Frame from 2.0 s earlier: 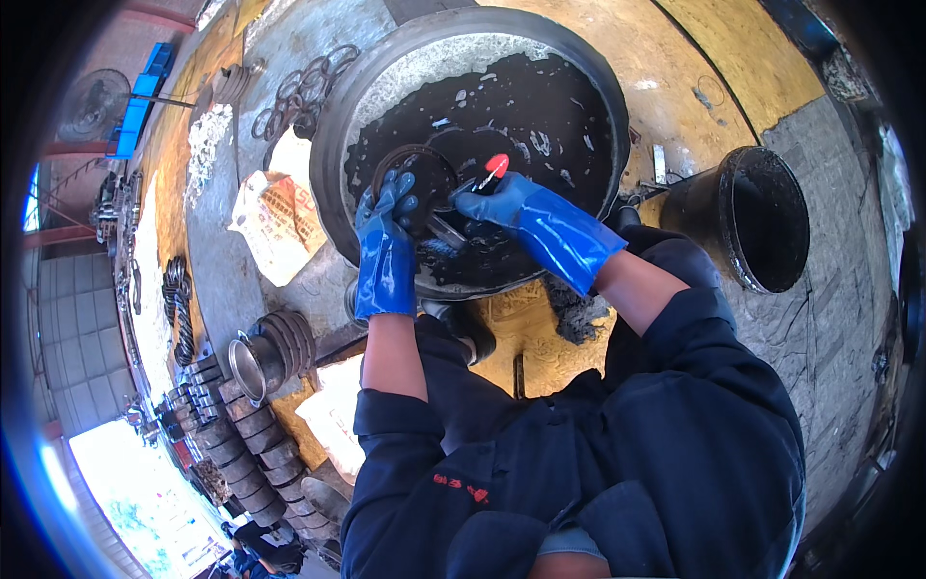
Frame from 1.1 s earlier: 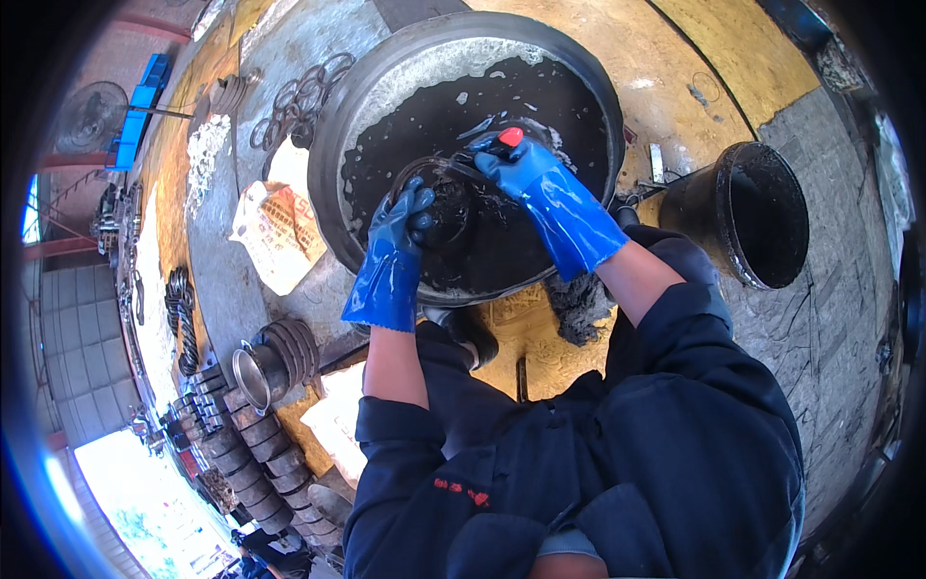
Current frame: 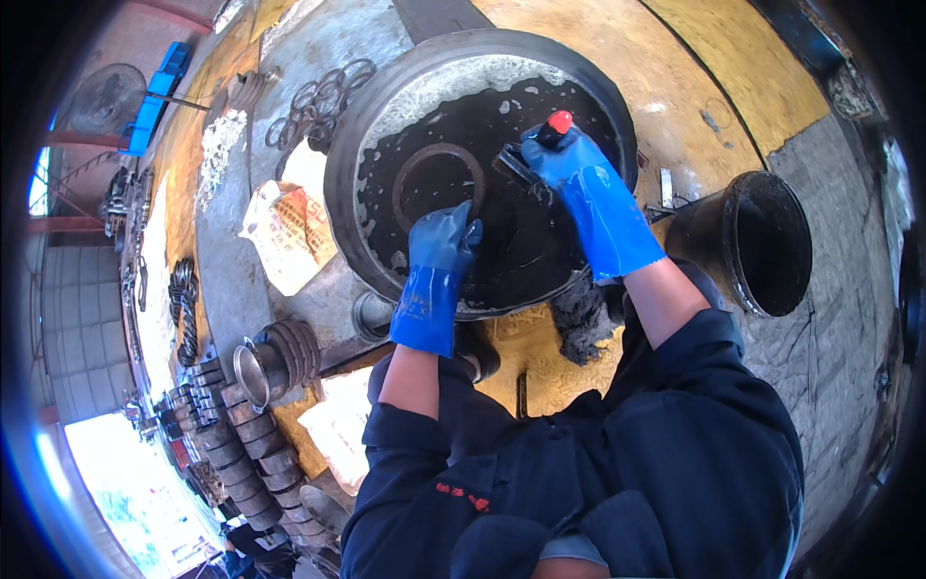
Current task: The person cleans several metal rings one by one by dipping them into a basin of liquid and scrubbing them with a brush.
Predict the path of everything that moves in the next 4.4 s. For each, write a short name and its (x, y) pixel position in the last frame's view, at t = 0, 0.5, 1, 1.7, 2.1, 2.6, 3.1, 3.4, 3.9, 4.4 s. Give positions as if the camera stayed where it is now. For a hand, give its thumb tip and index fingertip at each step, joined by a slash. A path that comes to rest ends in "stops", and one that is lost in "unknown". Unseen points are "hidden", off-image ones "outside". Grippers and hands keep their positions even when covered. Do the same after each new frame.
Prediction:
brush with red-tipped black handle: (531, 149) (536, 145) (544, 134) (544, 136) (541, 140) (542, 139) (536, 144) (529, 140) (516, 148) (454, 214)
dark metal ring: (438, 188) (451, 189) (460, 185) hidden hidden hidden hidden hidden hidden hidden
dark metal ring: hidden hidden hidden hidden hidden hidden hidden hidden (475, 269) (453, 238)
left hand: (476, 224)/(471, 205) (490, 225)/(482, 204) (476, 232)/(487, 210) (494, 235)/(480, 203) (499, 239)/(492, 225) (521, 245)/(519, 233) (489, 258)/(481, 251) (493, 240)/(489, 226) (479, 261)/(474, 249) (436, 240)/(437, 225)
right hand: (527, 148)/(530, 142) (530, 139)/(533, 136) (536, 122)/(537, 125) (534, 132)/(535, 126) (537, 136)/(539, 130) (536, 132)/(536, 126) (527, 140)/(528, 136) (528, 146)/(526, 139) (511, 139)/(513, 142) (432, 223)/(428, 217)

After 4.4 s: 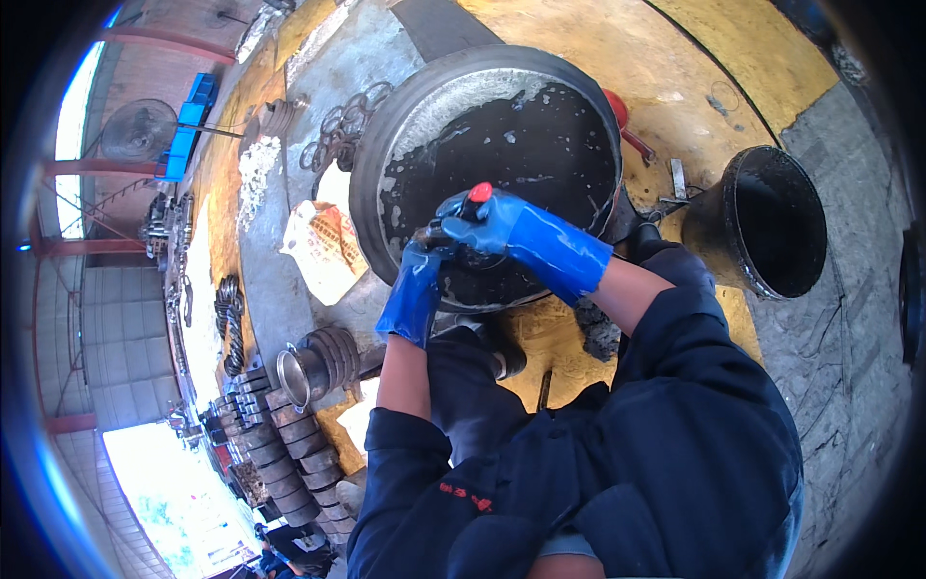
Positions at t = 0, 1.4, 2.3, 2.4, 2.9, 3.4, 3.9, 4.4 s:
brush with red-tipped black handle: (466, 216) (519, 207) (508, 210) (530, 181) (516, 193) (515, 226) (472, 220) (472, 206)
dark metal ring: (470, 239) (467, 216) (473, 202) (455, 194) (475, 193) (467, 215) (472, 224) (477, 221)
left hand: (455, 241)/(456, 228) (452, 216)/(461, 215) (459, 214)/(456, 208) (444, 210)/(448, 205) (459, 223)/(465, 222) (457, 228)/(461, 216) (462, 228)/(468, 215) (464, 223)/(467, 210)
right hand: (446, 225)/(443, 220) (509, 211)/(521, 204) (502, 205)/(489, 210) (517, 181)/(514, 186) (496, 206)/(509, 205) (501, 224)/(506, 215) (468, 222)/(460, 212) (471, 208)/(460, 194)

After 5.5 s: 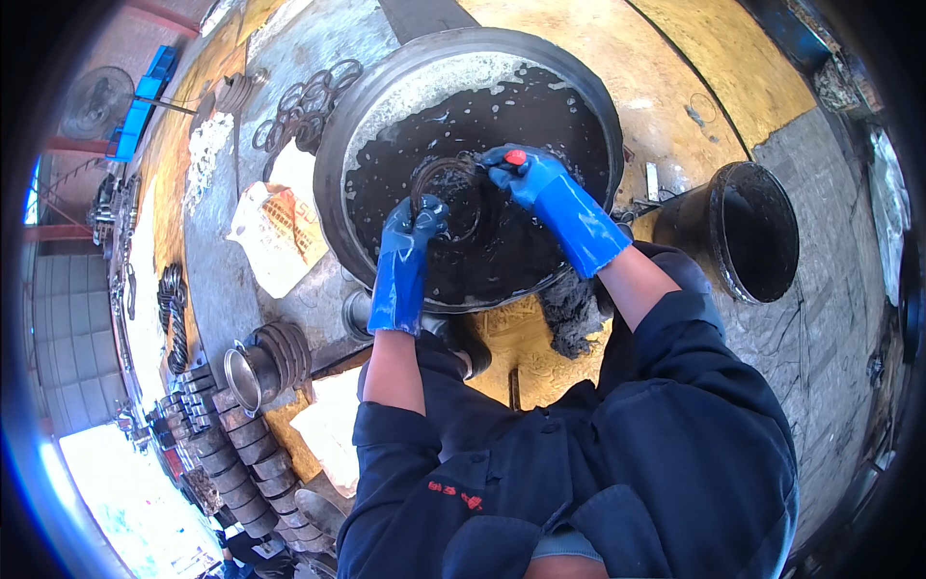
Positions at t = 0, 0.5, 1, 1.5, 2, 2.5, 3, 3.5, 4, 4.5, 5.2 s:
brush with red-tipped black handle: (489, 166) (490, 184) (485, 214) (495, 198) (496, 202) (453, 199) (489, 212) (486, 178) (493, 204) (477, 191) (498, 203)
dark metal ring: (447, 198) (452, 195) (450, 194) (438, 179) (474, 223) (446, 229) (428, 211) (436, 216) (436, 204) (435, 209) (423, 190)
left hand: (434, 211)/(437, 201) (439, 209)/(434, 196) (433, 210)/(429, 196) (417, 204)/(418, 191) (469, 228)/(469, 207) (431, 216)/(433, 201) (410, 206)/(411, 193) (415, 206)/(415, 195) (419, 199)/(417, 185) (427, 208)/(425, 191) (385, 198)/(388, 181)
right hand: (490, 173)/(486, 160) (479, 193)/(477, 187) (486, 212)/(481, 214) (476, 192)/(482, 192) (495, 213)/(489, 198) (455, 204)/(444, 192) (485, 204)/(488, 208) (481, 187)/(472, 179) (488, 203)/(491, 200) (471, 193)/(472, 180) (478, 196)/(485, 199)

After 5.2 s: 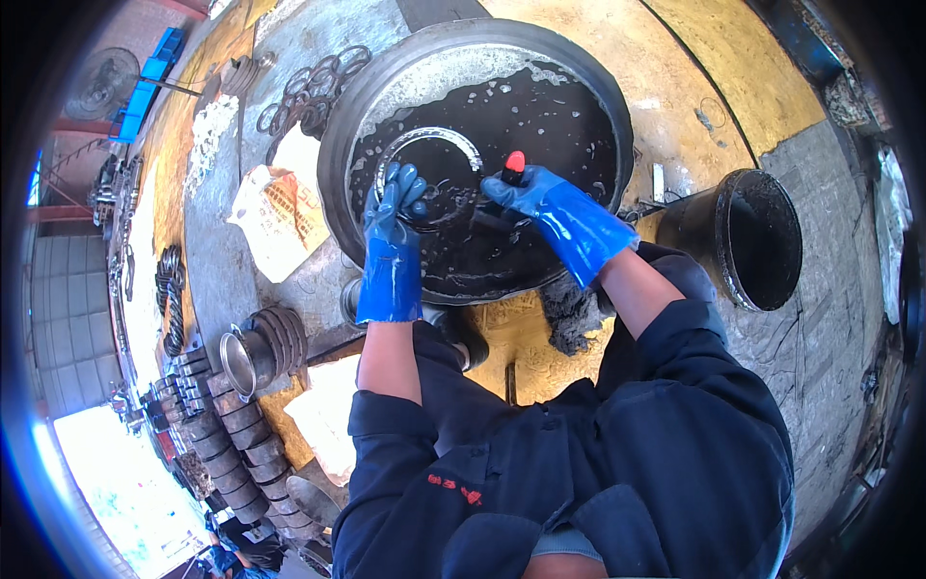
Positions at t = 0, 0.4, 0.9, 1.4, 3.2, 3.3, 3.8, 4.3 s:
brush with red-tipped black handle: (503, 195) (496, 200) (489, 166) (500, 173) (477, 210) (474, 210) (506, 167) (496, 199)
dark metal ring: (428, 178) (470, 213) (440, 210) (433, 195) (427, 192) (427, 193) (439, 206) (421, 189)
left hand: (389, 185)/(393, 168) (447, 200)/(435, 168) (426, 201)/(429, 189) (418, 188)/(415, 178) (406, 189)/(406, 179) (406, 189)/(406, 179) (413, 198)/(416, 188) (404, 184)/(406, 174)
right hand: (484, 187)/(491, 190) (504, 202)/(503, 191) (484, 172)/(479, 162) (495, 173)/(494, 173) (467, 214)/(468, 209) (470, 213)/(470, 206) (500, 164)/(501, 159) (493, 189)/(496, 190)

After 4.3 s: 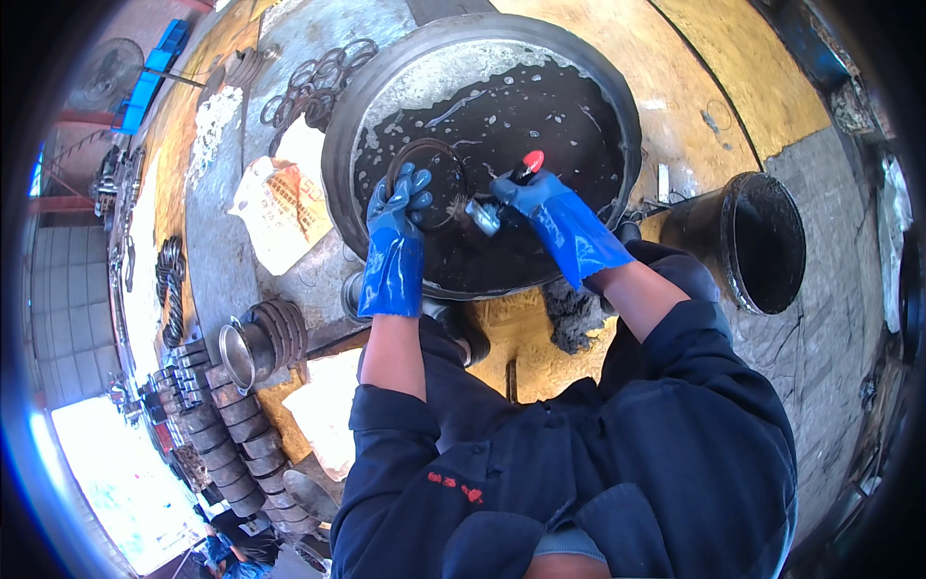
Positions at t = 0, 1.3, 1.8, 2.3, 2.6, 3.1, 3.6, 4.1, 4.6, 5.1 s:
brush with red-tipped black handle: (502, 194) (564, 125) (574, 114) (568, 115) (585, 120) (554, 119) (564, 110) (560, 106) (567, 104) (552, 106)
dark metal ring: (427, 182) (457, 161) (439, 145) hidden hidden hidden hidden hidden hidden hidden
left hand: (409, 176)/(412, 167) (500, 195)/(492, 176) (451, 181)/(449, 170) (456, 173)/(443, 148) (490, 197)/(476, 177) (509, 233)/(504, 211) (514, 250)/(502, 234) (460, 224)/(457, 211) (442, 210)/(432, 202) (430, 217)/(429, 214)
right hand: (499, 184)/(502, 185) (560, 116)/(562, 109) (569, 104)/(569, 102) (567, 106)/(568, 101) (576, 113)/(576, 108) (548, 114)/(547, 109) (555, 102)/(555, 102) (563, 100)/(561, 101) (558, 101)/(559, 102) (553, 99)/(551, 101)

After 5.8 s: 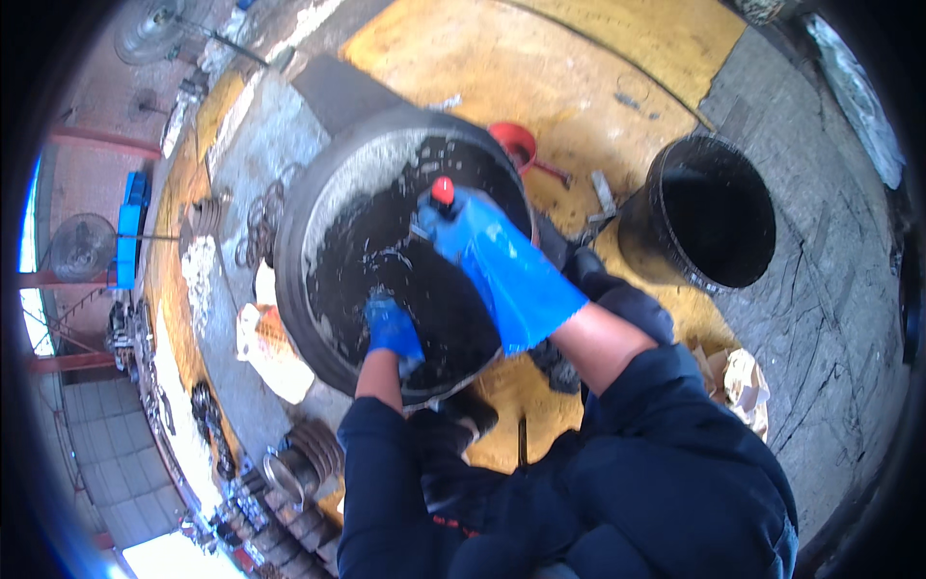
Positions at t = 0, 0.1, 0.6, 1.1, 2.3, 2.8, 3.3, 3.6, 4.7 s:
brush with red-tipped black handle: (433, 211) (401, 225) (446, 210) (401, 225) (427, 259) (411, 297) (430, 288) (423, 268) (411, 278)
dark metal ring: hidden hidden hidden (385, 309) (378, 310) (392, 311) (387, 292) (355, 294) (372, 311)
left hand: (402, 340)/(387, 307) (396, 327)/(382, 302) (392, 311)/(384, 309) (397, 322)/(397, 319) (379, 322)/(378, 312) (379, 318)/(383, 312) (380, 307)/(376, 299) (351, 313)/(348, 305) (358, 315)/(362, 305)
right hand: (416, 217)/(417, 210) (407, 223)/(408, 215) (424, 214)/(426, 205) (395, 228)/(400, 221) (418, 264)/(426, 262) (415, 298)/(393, 287) (418, 290)/(421, 291) (418, 285)/(413, 282) (408, 288)/(405, 277)

